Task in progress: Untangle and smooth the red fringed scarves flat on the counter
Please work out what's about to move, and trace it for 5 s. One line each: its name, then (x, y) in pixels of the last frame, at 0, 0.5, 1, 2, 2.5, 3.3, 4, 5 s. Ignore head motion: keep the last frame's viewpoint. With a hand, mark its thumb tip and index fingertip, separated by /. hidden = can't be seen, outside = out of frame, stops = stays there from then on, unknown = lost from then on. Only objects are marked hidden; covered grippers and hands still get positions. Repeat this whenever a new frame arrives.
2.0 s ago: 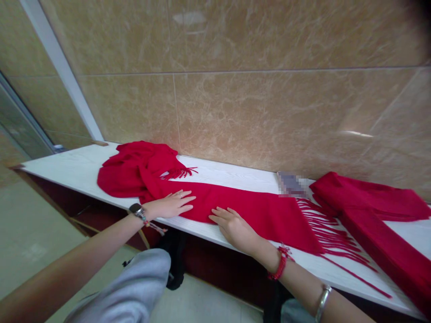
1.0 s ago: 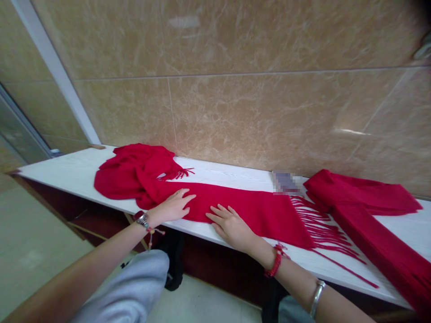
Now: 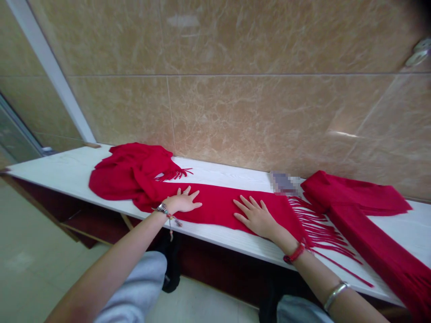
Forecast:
red fringed scarf: (207, 204) (199, 204) (196, 203) (199, 205) (198, 206) (202, 199) stops
left hand: (201, 205)/(198, 193) (156, 211)/(168, 205) (160, 199)/(163, 202) (188, 210)/(193, 197) (194, 213)/(198, 196) (195, 212)/(199, 187) (192, 209)/(196, 211) (171, 192)/(191, 187)
right hand: (236, 215)/(233, 201) (205, 224)/(199, 215) (206, 218)/(196, 216) (210, 222)/(206, 224) (207, 229)/(203, 230) (213, 223)/(206, 210) (218, 220)/(214, 216) (228, 208)/(219, 204)

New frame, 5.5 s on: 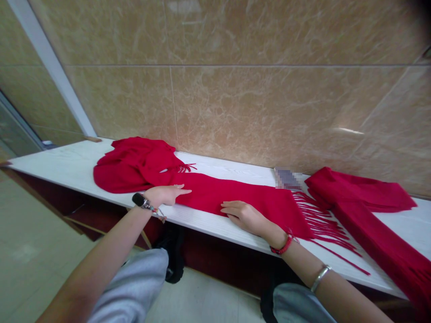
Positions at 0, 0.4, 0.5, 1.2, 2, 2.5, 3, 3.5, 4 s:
right hand: (227, 215)/(219, 213) (229, 217)/(218, 212) (227, 217)/(218, 213) (227, 217)/(218, 211) (228, 195)/(227, 186) (225, 193)/(228, 185) (234, 194)/(239, 185) (265, 199)/(262, 191) (239, 202)/(241, 190)

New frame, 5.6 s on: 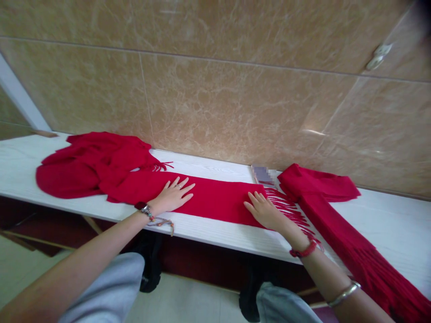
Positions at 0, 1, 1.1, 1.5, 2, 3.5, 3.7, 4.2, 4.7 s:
left hand: (191, 196)/(194, 185) (191, 195)/(194, 185) (192, 195)/(195, 185) (209, 198)/(210, 186) (205, 195)/(206, 184) (189, 180)/(193, 176) (190, 178)/(194, 177) (195, 179)/(196, 180) (197, 175)/(200, 174)
right hand: (247, 207)/(242, 203) (258, 209)/(253, 205) (248, 202)/(245, 196) (230, 192)/(231, 183) (242, 193)/(243, 183) (193, 215)/(186, 214) (192, 212)/(186, 212) (190, 213)/(191, 215) (190, 207)/(188, 209)

